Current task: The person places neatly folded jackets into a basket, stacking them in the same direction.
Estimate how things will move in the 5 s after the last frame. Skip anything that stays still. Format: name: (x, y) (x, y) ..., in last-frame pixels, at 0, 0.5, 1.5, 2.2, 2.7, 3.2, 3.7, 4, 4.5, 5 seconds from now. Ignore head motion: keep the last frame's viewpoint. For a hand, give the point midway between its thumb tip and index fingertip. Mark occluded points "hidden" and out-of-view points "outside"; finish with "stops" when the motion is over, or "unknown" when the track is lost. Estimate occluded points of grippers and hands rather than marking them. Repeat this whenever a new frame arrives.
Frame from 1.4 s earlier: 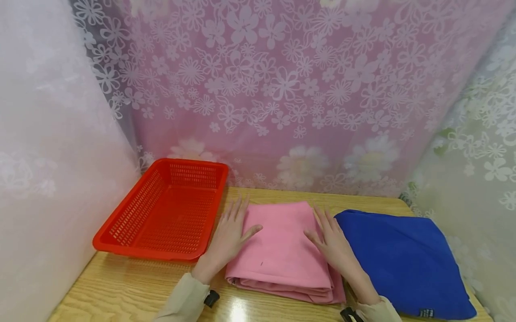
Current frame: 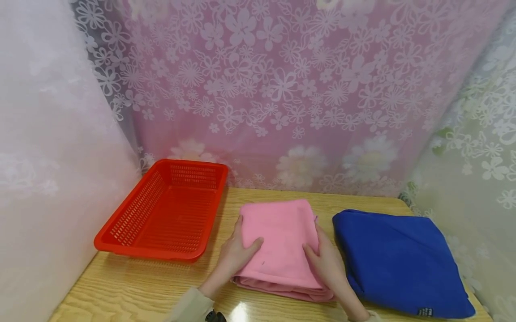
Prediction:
folded pink jacket: (280, 247) (276, 236) (256, 212) (171, 191) (164, 207) (168, 212) stops
left hand: (255, 225) (256, 214) (235, 184) (157, 161) (157, 183) (164, 201) (163, 214) (180, 205) (242, 211) (298, 219)
right hand: (315, 232) (308, 226) (289, 200) (210, 180) (199, 201) (189, 207) (197, 217) (213, 211) (266, 210) (334, 220)

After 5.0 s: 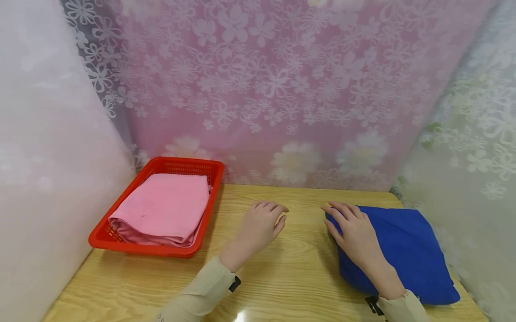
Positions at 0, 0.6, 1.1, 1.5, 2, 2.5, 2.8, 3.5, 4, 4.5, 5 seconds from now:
folded blue jacket: (392, 253) (392, 253) (392, 253) (385, 252) (382, 253) (370, 252) (363, 251) (352, 251) (353, 250) (344, 250) (332, 250)
left hand: (292, 214) (341, 216) (369, 242) (366, 244) unknown
right hand: (327, 214) (406, 226) (408, 236) (409, 236) (406, 237) (395, 237) (387, 236) (379, 236) (391, 245) (379, 244) (366, 243)

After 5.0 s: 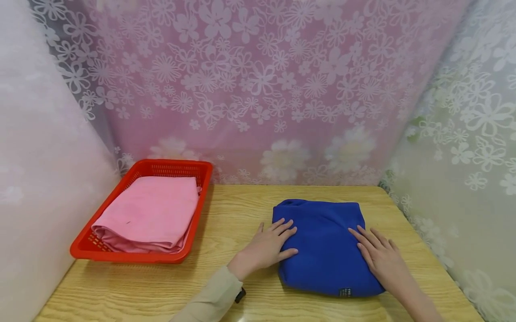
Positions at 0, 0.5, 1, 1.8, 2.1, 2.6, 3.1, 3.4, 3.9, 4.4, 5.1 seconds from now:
folded blue jacket: (323, 247) (313, 245) (299, 244) (282, 243) (278, 243) (269, 243) (266, 243) (266, 243) (267, 243) (268, 243) (266, 240)
left hand: (303, 238) (292, 237) (279, 235) (264, 234) unknown
right hand: (356, 238) (345, 237) (331, 235) (314, 233) (309, 233) (299, 232) (298, 232) (300, 229) (301, 228) (296, 229) (281, 229)

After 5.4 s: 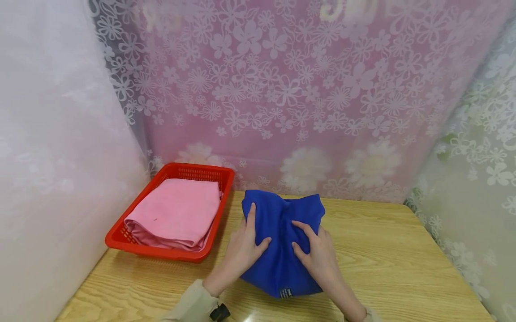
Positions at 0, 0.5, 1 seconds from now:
folded blue jacket: (282, 242) (261, 218) (195, 188)
left hand: (267, 220) (245, 194) (179, 163)
right hand: (298, 232) (279, 206) (224, 179)

